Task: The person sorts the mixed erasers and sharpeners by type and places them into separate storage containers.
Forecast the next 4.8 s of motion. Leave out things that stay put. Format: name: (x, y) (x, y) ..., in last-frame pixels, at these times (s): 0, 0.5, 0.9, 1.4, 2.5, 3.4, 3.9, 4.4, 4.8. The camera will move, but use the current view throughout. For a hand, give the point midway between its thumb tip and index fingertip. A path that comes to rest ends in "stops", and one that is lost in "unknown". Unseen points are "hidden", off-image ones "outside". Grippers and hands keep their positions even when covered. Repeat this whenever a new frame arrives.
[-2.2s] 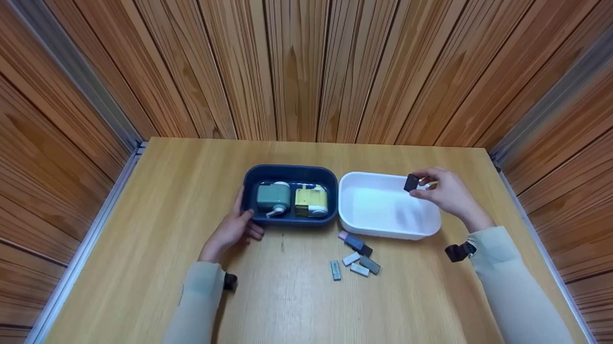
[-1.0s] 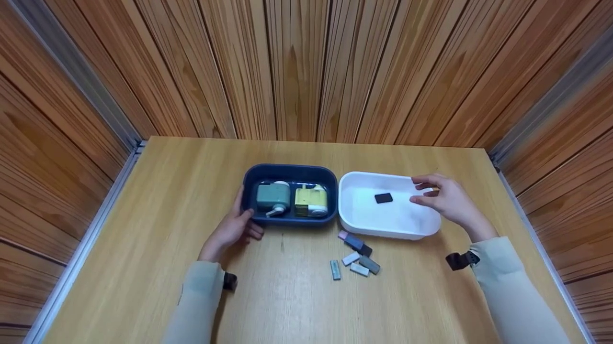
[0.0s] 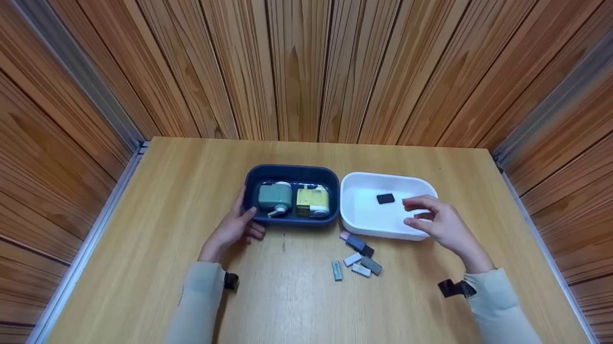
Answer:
grey eraser: (372, 266) (372, 266) (372, 266) (372, 266) (371, 265) (374, 265) (376, 262) (380, 257) (385, 252)
right hand: (407, 212) (397, 232) (392, 245) (383, 257) (376, 267) (379, 266) (382, 263) (386, 258) (389, 253)

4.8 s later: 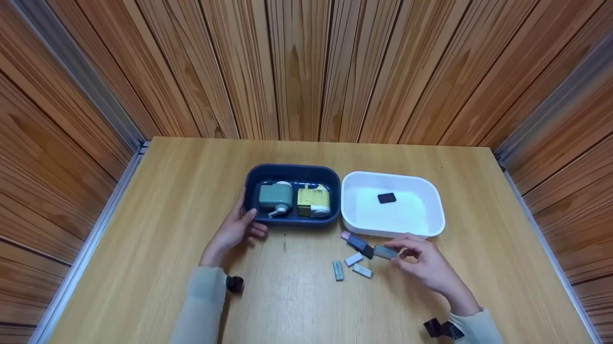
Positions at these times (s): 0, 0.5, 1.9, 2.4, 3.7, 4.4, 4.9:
grey eraser: (386, 252) (393, 238) (416, 190) (421, 185) (362, 218) stops
right hand: (391, 253) (399, 239) (423, 192) (428, 186) (429, 192) (423, 202) (413, 216)

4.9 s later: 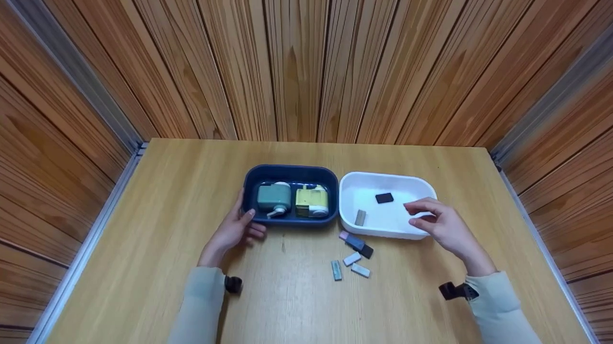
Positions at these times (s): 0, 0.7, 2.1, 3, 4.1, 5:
pale blue-white eraser: (360, 270) (360, 270) (360, 271) (362, 272) (370, 262) (385, 250)
right hand: (410, 215) (390, 242) (362, 272) (365, 274) (373, 264) (388, 252)

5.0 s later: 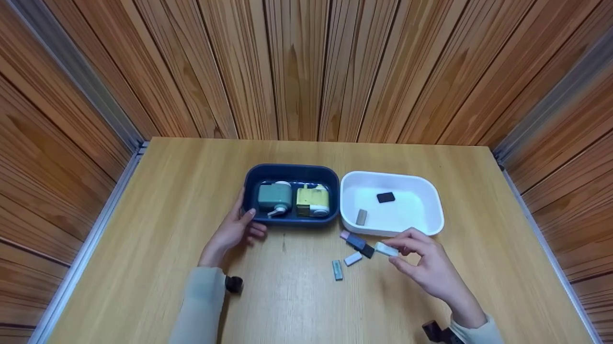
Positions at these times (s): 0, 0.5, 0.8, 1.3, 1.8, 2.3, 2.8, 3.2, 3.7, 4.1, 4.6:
pale blue-white eraser: (386, 250) (391, 242) (394, 231) (393, 210) (386, 195) (381, 186) (381, 187) (419, 224) stops
right hand: (389, 252) (395, 243) (397, 233) (398, 213) (391, 197) (387, 189) (388, 189) (387, 191) (391, 192) (392, 194) (392, 197)

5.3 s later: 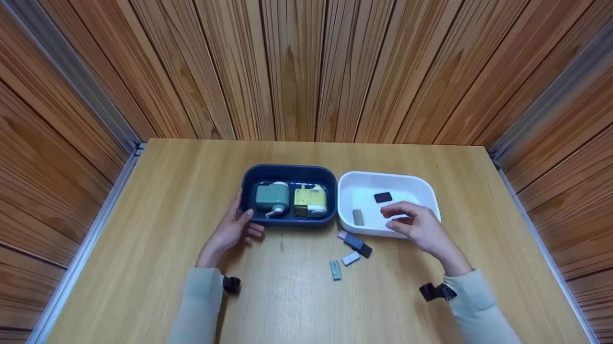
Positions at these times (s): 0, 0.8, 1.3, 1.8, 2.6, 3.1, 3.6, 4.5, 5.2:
dark blue eraser: (353, 242) (353, 242) (353, 242) (353, 242) (353, 243) (359, 245) (361, 246) (365, 243) (374, 227)
right hand: (389, 218) (375, 246) (369, 251) (363, 251) (363, 248) (370, 247) (372, 248) (376, 243) (385, 229)

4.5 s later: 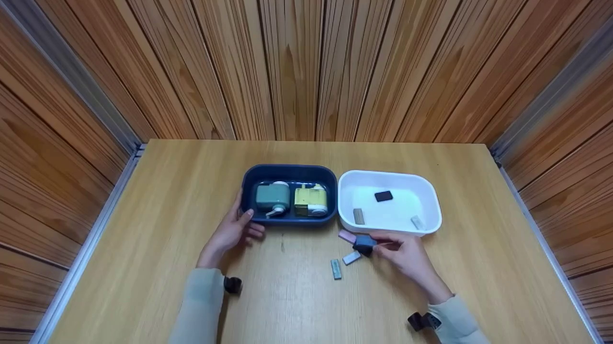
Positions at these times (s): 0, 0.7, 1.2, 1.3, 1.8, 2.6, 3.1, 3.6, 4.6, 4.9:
dark blue eraser: (366, 242) (374, 226) (385, 211) (387, 208) (388, 203) (390, 182) (390, 174) (391, 187) (386, 216) (386, 216)
right hand: (377, 242) (386, 229) (398, 214) (400, 211) (402, 205) (406, 184) (405, 177) (404, 178) (404, 182) (404, 186)

